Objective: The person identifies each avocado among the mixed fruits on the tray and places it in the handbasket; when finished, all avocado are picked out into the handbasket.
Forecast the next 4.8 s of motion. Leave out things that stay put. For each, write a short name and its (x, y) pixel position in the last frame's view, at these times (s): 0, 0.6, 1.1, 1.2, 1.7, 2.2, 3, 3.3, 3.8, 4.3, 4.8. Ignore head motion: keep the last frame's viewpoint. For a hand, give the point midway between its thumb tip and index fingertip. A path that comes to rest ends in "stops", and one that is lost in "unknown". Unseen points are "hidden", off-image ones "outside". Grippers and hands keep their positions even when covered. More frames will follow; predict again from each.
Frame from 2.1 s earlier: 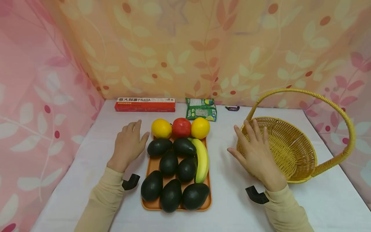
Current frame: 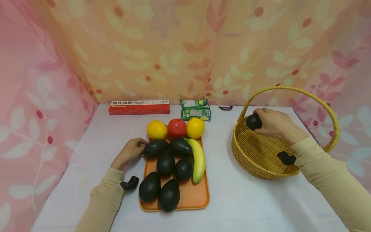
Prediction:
dark green avocado: (256, 122) (249, 129) (251, 130) stops
dark green avocado: (184, 168) (184, 168) (184, 168) (184, 168) (184, 168) (184, 168) (183, 173) (184, 172) (238, 121) (272, 125) (273, 137)
right hand: (255, 123) (249, 128) (251, 129) (251, 129) (228, 130) (188, 172) (181, 175) (184, 176) (237, 120) (271, 126) (269, 133)

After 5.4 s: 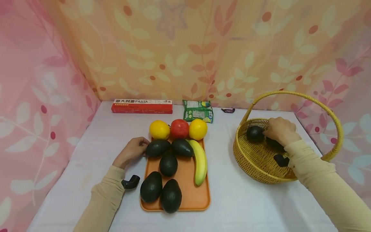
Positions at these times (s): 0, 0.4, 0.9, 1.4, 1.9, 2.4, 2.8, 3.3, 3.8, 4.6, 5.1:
dark green avocado: (275, 142) (277, 168) stops
dark green avocado: (171, 196) (171, 196) (171, 196) (171, 197) (203, 156) (254, 138) (252, 150) stops
right hand: (268, 132) (212, 144) (169, 203) (167, 205) (204, 160) (253, 139) (250, 150) (248, 152) (240, 142) (161, 189) (152, 200)

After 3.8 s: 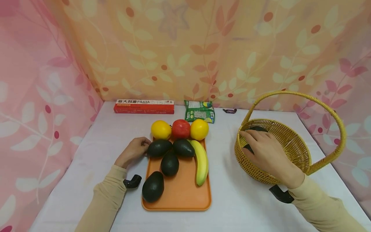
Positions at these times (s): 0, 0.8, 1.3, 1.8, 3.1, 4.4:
dark green avocado: (153, 186) (153, 186) (153, 188) (159, 193) (201, 152) (285, 133)
right hand: (241, 142) (162, 188) (153, 200) (156, 199) (200, 157) (286, 133)

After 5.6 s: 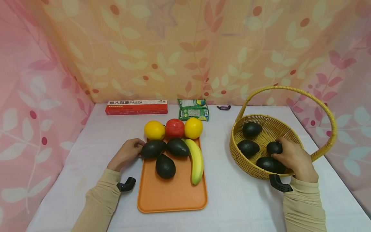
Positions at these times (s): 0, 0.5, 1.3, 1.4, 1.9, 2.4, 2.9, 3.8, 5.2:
dark green avocado: (165, 166) (165, 166) (165, 166) (165, 166) (165, 166) (164, 167) (164, 166) (233, 132) (270, 129)
right hand: (276, 148) (276, 148) (276, 140) (275, 138) (207, 148) (162, 176) (160, 177) (229, 136) (266, 130)

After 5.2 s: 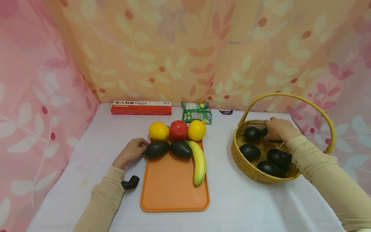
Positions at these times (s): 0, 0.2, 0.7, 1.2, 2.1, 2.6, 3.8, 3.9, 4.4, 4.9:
dark green avocado: (181, 149) (181, 149) (181, 149) (181, 149) (181, 149) (180, 148) (243, 143) (250, 143) (255, 149) (254, 153)
right hand: (268, 135) (267, 137) (265, 138) (265, 136) (183, 146) (174, 153) (238, 143) (245, 142) (255, 148) (251, 153)

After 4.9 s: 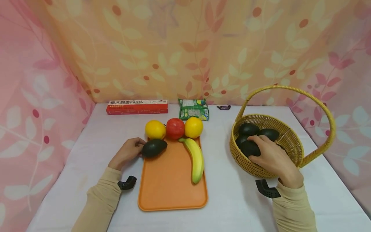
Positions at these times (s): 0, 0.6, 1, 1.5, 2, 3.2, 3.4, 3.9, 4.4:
dark green avocado: (154, 148) (154, 148) (154, 148) (154, 148) (154, 148) (163, 159) (166, 160) (200, 140) (250, 134)
right hand: (249, 149) (249, 152) (249, 151) (220, 147) (177, 144) (161, 159) (162, 164) (194, 141) (246, 132)

